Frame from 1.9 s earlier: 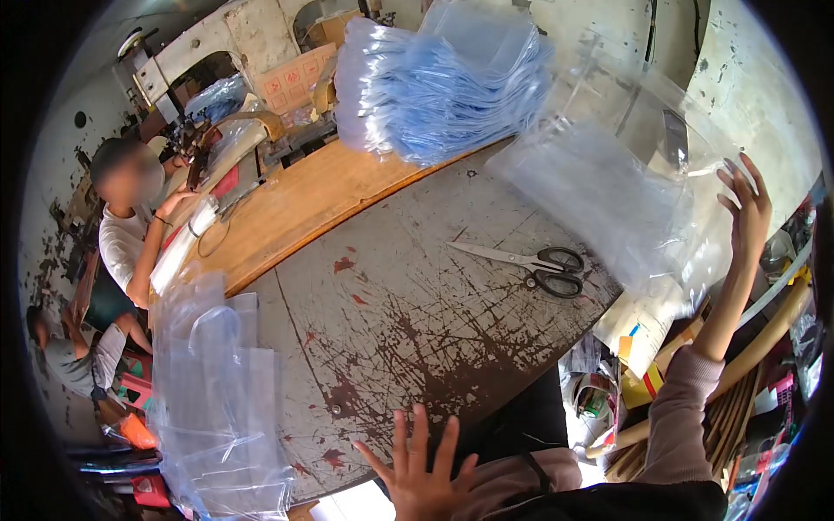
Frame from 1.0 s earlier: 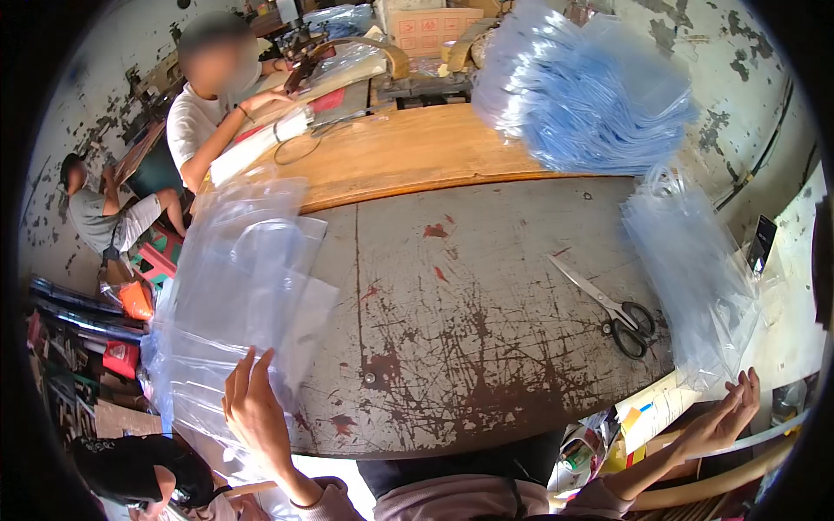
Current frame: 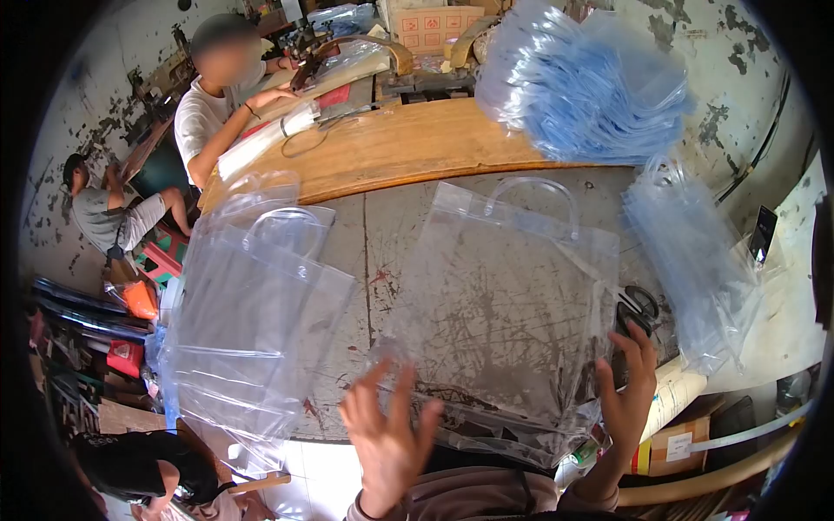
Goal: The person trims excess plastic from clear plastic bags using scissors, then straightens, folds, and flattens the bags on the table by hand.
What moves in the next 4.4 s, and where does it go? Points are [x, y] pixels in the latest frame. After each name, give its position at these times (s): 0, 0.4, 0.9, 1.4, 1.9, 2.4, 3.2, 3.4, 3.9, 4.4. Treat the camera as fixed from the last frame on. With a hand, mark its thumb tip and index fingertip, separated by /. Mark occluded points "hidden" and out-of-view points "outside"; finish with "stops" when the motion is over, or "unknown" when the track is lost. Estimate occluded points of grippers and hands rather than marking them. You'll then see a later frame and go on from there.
clear plastic bag with handles: [498, 319] [492, 313] [532, 310] [526, 304] [531, 305] [537, 286] [542, 281] stops
left hand: [441, 400]/[404, 369] [414, 402]/[401, 361] [476, 441]/[507, 408] [480, 445]/[504, 404] [480, 444]/[497, 416] [491, 442]/[496, 428] [497, 440]/[492, 435] [490, 436]/[491, 427] [491, 430]/[494, 419] [489, 432]/[497, 415]
right hand: [602, 363]/[617, 338] [569, 344]/[579, 314] [519, 395]/[524, 370] [508, 391]/[510, 373] [508, 392]/[508, 380] [512, 389]/[511, 378] [515, 385]/[515, 377] [514, 385]/[513, 377] [511, 385]/[513, 374] [510, 385]/[512, 368]

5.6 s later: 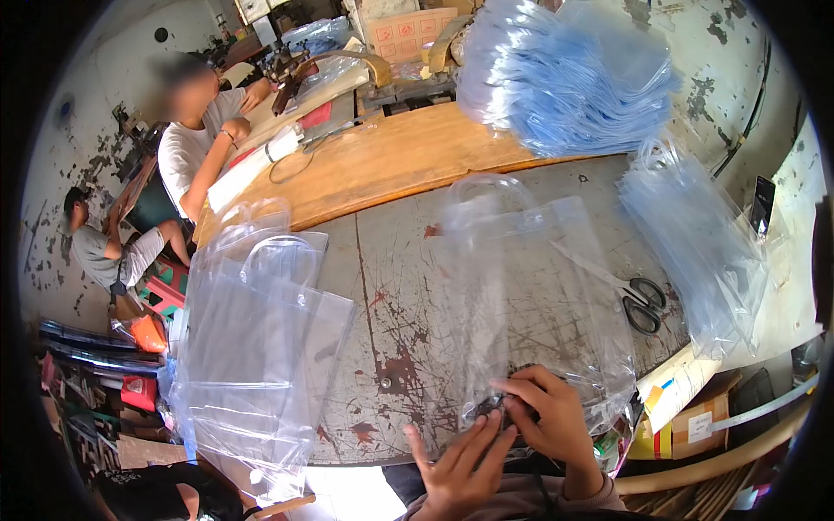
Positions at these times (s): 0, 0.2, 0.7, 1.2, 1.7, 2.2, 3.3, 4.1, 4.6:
clear plastic bag with handles: [532, 313] [531, 310] [514, 308] [506, 316] [515, 314] [512, 312] [510, 310] stops
left hand: [492, 445]/[496, 426] [500, 440]/[496, 417] [497, 442]/[499, 418] [496, 436]/[482, 404] [491, 437]/[475, 398] [489, 440]/[474, 399] [504, 428]/[475, 387] [492, 425]/[469, 382] [492, 425]/[465, 384]
right hand: [497, 410]/[497, 386] [507, 398]/[503, 378] [506, 391]/[505, 373] [507, 389]/[505, 376] [505, 390]/[507, 375] [502, 393]/[499, 377] [498, 396]/[490, 381] stops

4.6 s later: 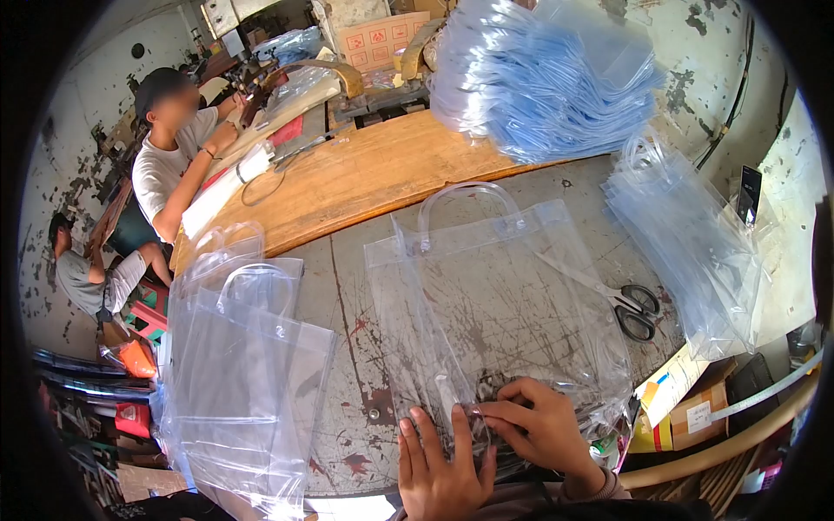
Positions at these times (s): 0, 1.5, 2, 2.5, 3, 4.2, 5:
clear plastic bag with handles: [495, 326] [501, 331] [501, 328] [412, 361] [400, 360] [398, 338] [400, 339]
left hand: [487, 448]/[456, 410] [483, 446]/[458, 411] [476, 448]/[437, 416] [331, 505]/[314, 455] [532, 439]/[510, 393] [549, 432]/[512, 383] [545, 432]/[511, 382]
right hand: [489, 424]/[481, 408] [486, 429]/[481, 411] [486, 428]/[483, 409] [523, 477]/[517, 457] [562, 407]/[570, 386] [542, 401]/[543, 397] [523, 403]/[533, 391]

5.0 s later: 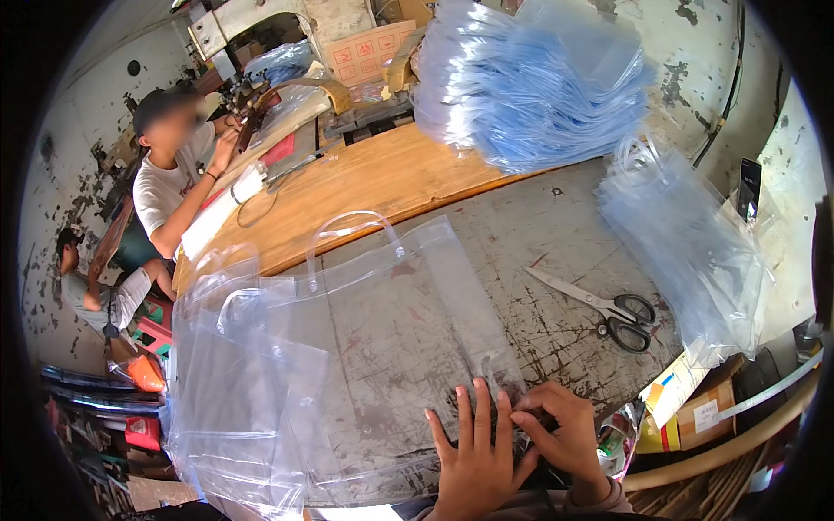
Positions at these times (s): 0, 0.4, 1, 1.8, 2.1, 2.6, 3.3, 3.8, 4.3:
right hand: [510, 419]/[521, 407] [513, 418]/[519, 407] [522, 412]/[520, 407] [518, 414]/[519, 406] [529, 418]/[524, 410] [548, 397]/[526, 399] [542, 403]/[535, 409] stops

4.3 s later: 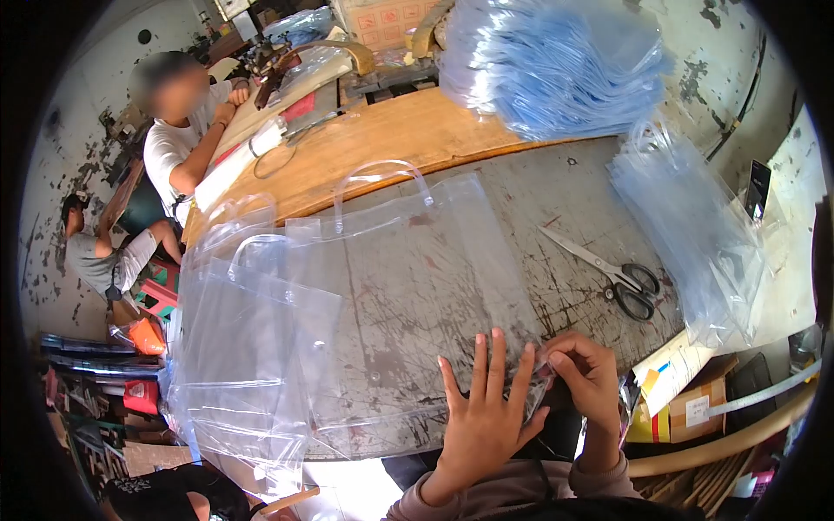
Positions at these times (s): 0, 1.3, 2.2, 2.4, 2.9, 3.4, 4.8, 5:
black-handled scissors: [612, 272] [640, 292] [642, 294] [655, 298] [579, 403] [558, 402] [573, 408] [588, 407]
left hand: [545, 409]/[524, 348] [538, 403]/[525, 349] [538, 405]/[527, 351] [538, 409]/[516, 352] [534, 411]/[516, 359] [535, 415]/[522, 369] [536, 410]/[529, 364] [538, 409]/[526, 363]
right hand: [550, 357]/[545, 356] [642, 328]/[654, 295] [637, 332]/[654, 304] [639, 342]/[663, 308] [540, 456]/[578, 412] [528, 451]/[565, 408] [562, 460]/[570, 430] [579, 460]/[577, 431]

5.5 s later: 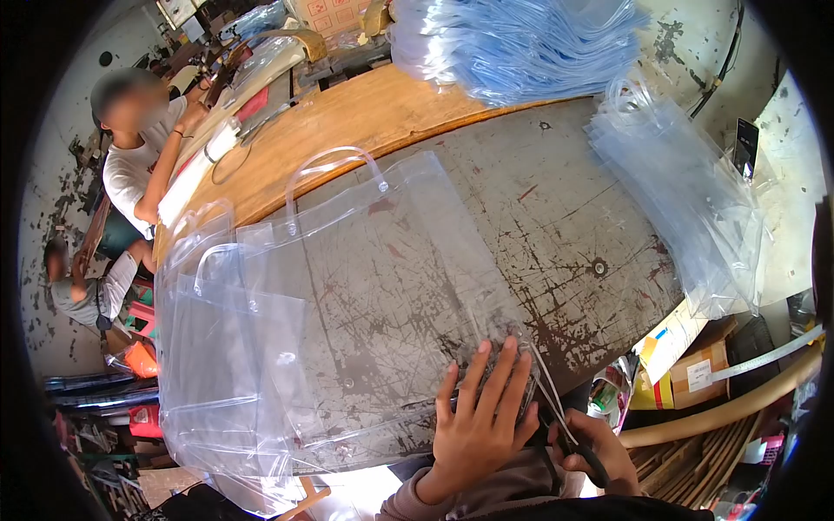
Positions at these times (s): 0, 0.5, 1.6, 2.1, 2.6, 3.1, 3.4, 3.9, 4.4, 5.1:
black-handled scissors: [560, 417] [555, 413] [561, 391] [561, 390] [561, 392] [559, 384] [559, 383] [566, 388] [581, 299] [583, 319]
left hand: [529, 404]/[516, 360] [527, 405]/[523, 355] [529, 404]/[519, 363] [531, 404]/[516, 365] [529, 402]/[506, 359] [522, 403]/[518, 383] [523, 402]/[519, 385] [526, 406]/[516, 387] [506, 440]/[503, 412] [509, 432]/[510, 410]
right hand: [554, 469]/[551, 439] [560, 456]/[546, 438] [535, 436]/[570, 399] [537, 432]/[574, 397] [531, 442]/[574, 403] [544, 427]/[579, 395] [546, 426]/[577, 396] [545, 432]/[582, 391] [592, 357]/[614, 307] [553, 405]/[538, 399]

